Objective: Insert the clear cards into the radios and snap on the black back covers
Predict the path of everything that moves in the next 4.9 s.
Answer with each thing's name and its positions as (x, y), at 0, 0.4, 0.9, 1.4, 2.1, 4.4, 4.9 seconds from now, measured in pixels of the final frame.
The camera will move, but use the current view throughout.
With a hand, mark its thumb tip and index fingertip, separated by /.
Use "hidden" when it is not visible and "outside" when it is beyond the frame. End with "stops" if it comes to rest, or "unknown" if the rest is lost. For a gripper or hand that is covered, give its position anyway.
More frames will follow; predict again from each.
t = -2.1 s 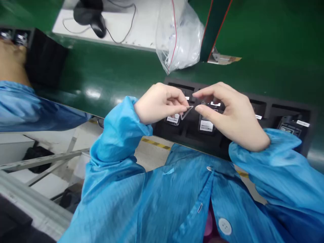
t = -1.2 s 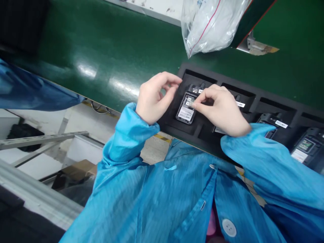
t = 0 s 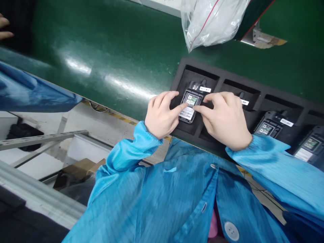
left hand: (175, 115)/(187, 104) (176, 114)/(186, 105) (183, 109)/(191, 95) (179, 110)/(188, 100) (183, 108)/(191, 95) (289, 170)/(288, 159) (278, 173)/(292, 162)
right hand: (205, 114)/(195, 108) (202, 115)/(194, 108) (207, 111)/(199, 100) stops

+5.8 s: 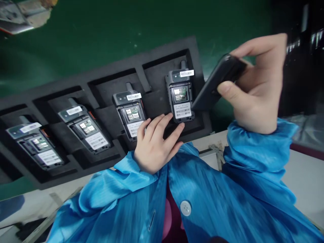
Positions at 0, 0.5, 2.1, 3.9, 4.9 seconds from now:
black back cover: (218, 84) (182, 101) (183, 97) (180, 104) (180, 104)
left hand: (180, 141)/(182, 125) (179, 140)/(183, 124) (183, 129)/(185, 102) (141, 140)/(119, 121) (137, 138)/(121, 123)
right hand: (228, 86)/(230, 56) (179, 100)/(179, 82) (187, 105)/(178, 88) unknown

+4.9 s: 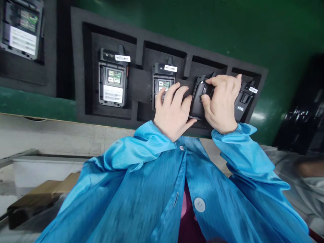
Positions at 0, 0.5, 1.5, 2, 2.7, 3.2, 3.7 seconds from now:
black back cover: (202, 98) (200, 102) (202, 105) stops
black back cover: hidden hidden hidden hidden (160, 98) (153, 93) (157, 93)
left hand: (193, 116)/(193, 97) (192, 118)/(194, 97) (197, 113)/(205, 105) (189, 115)/(201, 91) (161, 114)/(152, 90) stops
right hand: (202, 96)/(205, 82) (200, 98)/(201, 89) unknown

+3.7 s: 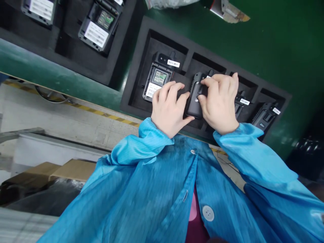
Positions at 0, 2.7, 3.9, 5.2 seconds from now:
black back cover: (197, 98) outside stops
black back cover: hidden hidden (127, 87) outside
black foam tray of radios: (213, 95) (213, 95) (213, 95) outside
left hand: (190, 116)/(189, 95) (157, 106)/(143, 71) (157, 105)/(152, 80) (223, 35)/(220, 10)

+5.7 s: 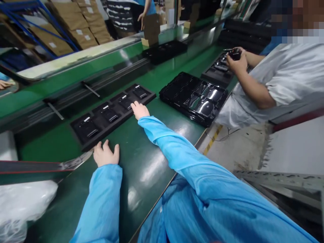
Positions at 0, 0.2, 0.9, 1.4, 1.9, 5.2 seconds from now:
glossy black plastic tray: (194, 97) (194, 97) (193, 96) (192, 92) (162, 138) hidden
left hand: (118, 145)/(107, 141) (116, 142)/(104, 137) (115, 144)/(111, 138) (115, 145)/(118, 141) (122, 147)/(140, 145) outside

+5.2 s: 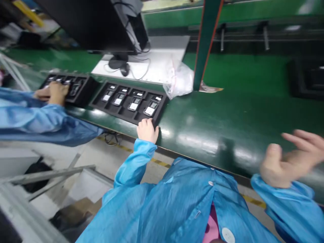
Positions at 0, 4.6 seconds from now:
black foam tray of radios: (129, 103) (206, 135)

